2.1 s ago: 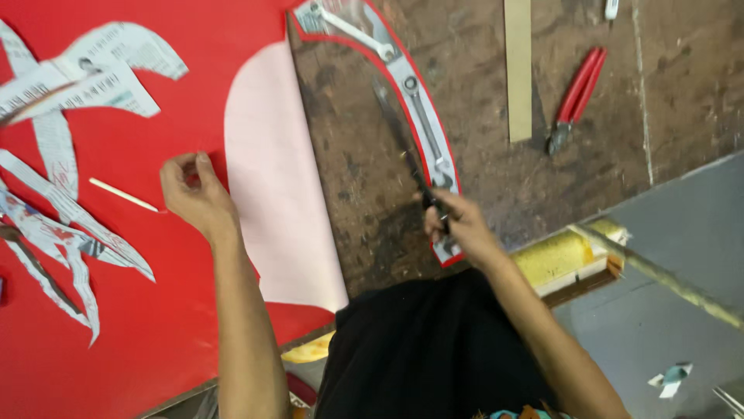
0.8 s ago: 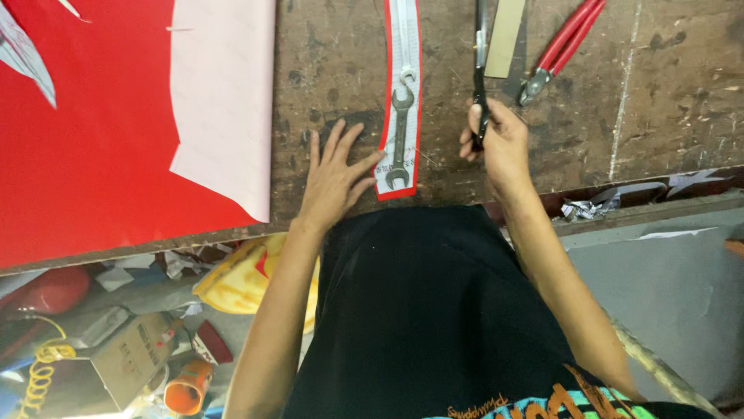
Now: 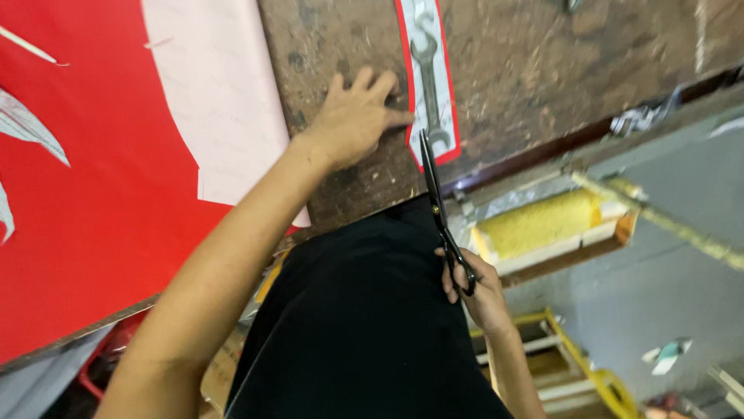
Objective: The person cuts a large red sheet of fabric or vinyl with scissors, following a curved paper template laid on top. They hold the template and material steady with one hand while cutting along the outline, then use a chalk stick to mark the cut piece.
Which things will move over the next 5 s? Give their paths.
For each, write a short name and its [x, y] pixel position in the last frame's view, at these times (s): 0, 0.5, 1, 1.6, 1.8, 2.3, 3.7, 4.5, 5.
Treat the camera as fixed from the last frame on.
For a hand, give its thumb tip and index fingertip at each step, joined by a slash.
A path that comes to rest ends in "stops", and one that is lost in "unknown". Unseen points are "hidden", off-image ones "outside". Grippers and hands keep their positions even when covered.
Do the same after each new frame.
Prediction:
black-handled scissors: [437, 213] [408, 224] [404, 220] [401, 217] [402, 212] [401, 209] [407, 186] [415, 165] [420, 155]
thin red vinyl strip: hidden hidden hidden hidden hidden hidden [401, 131] [400, 118] [399, 111]
left hand: [374, 123]/[411, 117] [410, 130]/[413, 120] [411, 129]/[413, 120] [393, 122]/[400, 111] [384, 141]/[388, 133] [402, 151]/[397, 150] [392, 157]/[386, 156] stops
right hand: [454, 266]/[435, 251] [407, 277]/[397, 259] [401, 270]/[393, 254] [396, 266]/[392, 249] [396, 263]/[392, 246] [394, 260]/[390, 243] [408, 237]/[400, 222] [421, 220]/[415, 204] [427, 209]/[420, 194]

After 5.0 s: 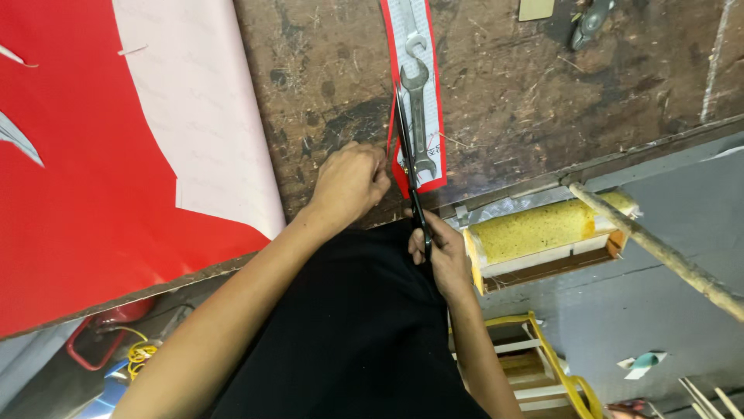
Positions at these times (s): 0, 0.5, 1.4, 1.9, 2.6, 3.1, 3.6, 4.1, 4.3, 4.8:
black-handled scissors: [410, 171] [412, 158] [414, 127] [415, 117] [413, 102] [413, 81] [411, 70] [409, 57] [408, 56] [413, 43]
thin red vinyl strip: [391, 126] [391, 120] [391, 107] [392, 104] [389, 91] [389, 84] [388, 81] [385, 77] stops
left hand: [380, 176]/[372, 176] [380, 178]/[374, 178] [379, 181]/[375, 176] [381, 187]/[379, 179] [381, 190]/[381, 179] [383, 196]/[381, 181] [384, 199]/[384, 182] [384, 202]/[383, 189] [384, 204]/[383, 191] [383, 208]/[382, 195]
right hand: [412, 229]/[407, 210] [417, 216]/[410, 198] [418, 195]/[411, 177] [423, 184]/[415, 168] [424, 169]/[415, 153] [426, 152]/[417, 137] [431, 139]/[418, 127] [432, 129]/[419, 117] [433, 124]/[421, 114] [443, 112]/[430, 99]

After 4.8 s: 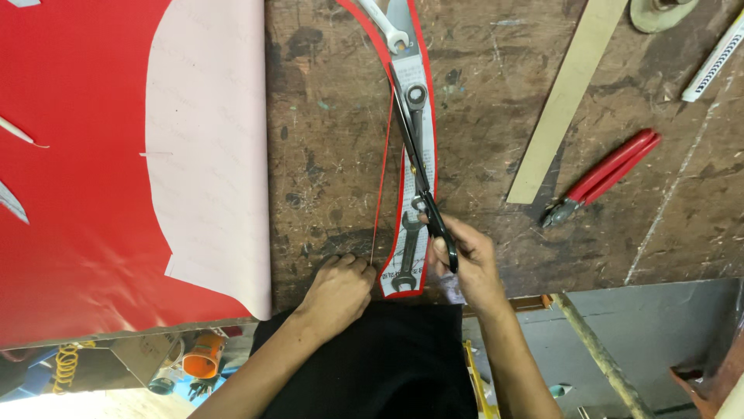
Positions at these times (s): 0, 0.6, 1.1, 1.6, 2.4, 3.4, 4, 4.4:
black-handled scissors: [417, 170] [423, 158] [428, 153] [433, 137] [445, 111] [442, 70] [454, 93] [514, 116]
thin red vinyl strip: [384, 172] [380, 170] [377, 239] [377, 241] [376, 234] [374, 218] [381, 168] [332, 205]
left hand: [364, 293]/[364, 280] [369, 280]/[371, 269] [385, 105]/[373, 92] [384, 112]/[376, 103] [382, 114]/[376, 107] [377, 116]/[370, 106] [356, 135]/[348, 130] [298, 265]/[290, 260]
right hand: [433, 241]/[423, 218] [447, 237]/[437, 212] [459, 232]/[450, 208] [476, 221]/[464, 196] [498, 192]/[485, 166] [508, 150]/[490, 115] [528, 156]/[507, 123] [520, 194]/[518, 163]

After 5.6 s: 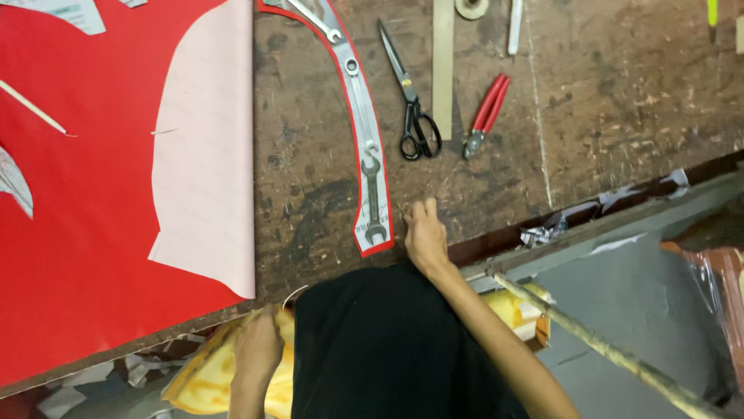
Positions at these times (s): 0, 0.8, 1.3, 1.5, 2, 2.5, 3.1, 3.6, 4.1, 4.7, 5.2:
white chalk stick: [31, 107] [31, 107] [31, 107] [69, 109] [412, 163] [365, 126] [427, 160] [456, 187] [433, 204] [388, 233] [389, 229]
dark open-ended wrench: [373, 200] [373, 200] [373, 200] [373, 200] [369, 195] [298, 183] [288, 203] stops
silver ratchet wrench: [362, 111] [362, 111] [362, 111] [362, 111] [362, 111] [353, 104] [414, 143] [433, 170] [437, 175] stops
curved newspaper template: [356, 87] [356, 87] [356, 87] [356, 87] [356, 87] [356, 87] [360, 121] [343, 123] [231, 122] [253, 153] [253, 153]
left hand: [274, 323]/[275, 311] [340, 157]/[335, 149] [50, 108]/[18, 124] [75, 106]/[78, 113] [379, 204]/[363, 195] [305, 200]/[286, 181] [382, 162]/[344, 144] [349, 145]/[331, 128] [252, 117]/[237, 100] [361, 248]/[371, 191] [362, 247]/[373, 189]
right hand: [411, 216]/[414, 214] [515, 105]/[509, 97] [406, 176]/[397, 167] [427, 169]/[421, 159] [401, 163]/[394, 161] [346, 120]/[363, 103] [415, 156]/[416, 138] [436, 182]/[440, 169] [417, 187]/[402, 197] [380, 230]/[374, 226] [380, 226]/[375, 221]

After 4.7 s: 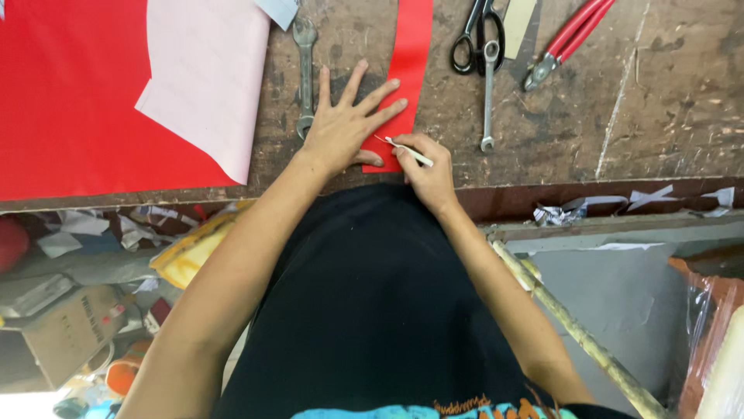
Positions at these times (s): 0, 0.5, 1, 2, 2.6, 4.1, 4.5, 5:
white chalk stick: [410, 152] [414, 147] [417, 158] [411, 159] [413, 158] [454, 190] [418, 184] [415, 148]
left hand: [374, 165]/[404, 101] [377, 165]/[407, 100] [378, 166]/[408, 99] [380, 166]/[410, 100] [380, 167]/[409, 101] [372, 152]/[386, 122] [374, 175]/[411, 111] [374, 174]/[404, 96]
right hand: [401, 150]/[396, 144] [403, 144]/[399, 137] [407, 154]/[402, 146] [404, 151]/[401, 145] [406, 152]/[403, 144] [453, 178]/[441, 173] [407, 179]/[403, 171] [406, 139]/[404, 131]

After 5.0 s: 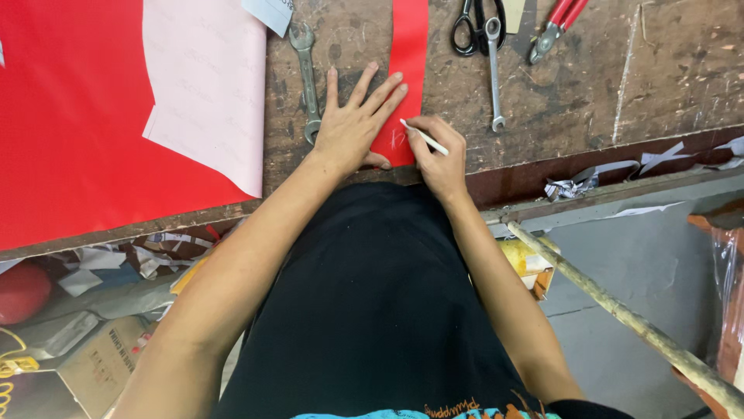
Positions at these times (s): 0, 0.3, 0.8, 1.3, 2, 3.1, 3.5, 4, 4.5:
black-handled scissors: [475, 21] [475, 21] [475, 21] [475, 21] [475, 21] [475, 21] outside [361, 67] [419, 139]
white chalk stick: [424, 137] [421, 133] [428, 126] [460, 163] [405, 150] [376, 129] [311, 114] [267, 70] [334, 104]
left hand: [383, 170]/[404, 87] [383, 168]/[402, 83] [383, 168]/[402, 82] [385, 145]/[384, 109] [408, 149]/[416, 143] [373, 132]/[383, 137] [311, 122]/[319, 110] [268, 81]/[274, 79] [329, 114]/[323, 104]
right hand: [412, 130]/[410, 123] [407, 124]/[405, 119] [418, 117]/[414, 111] [464, 164]/[450, 151] [418, 142]/[417, 120] outside outside [395, 89]/[397, 86] [365, 128]/[375, 108]

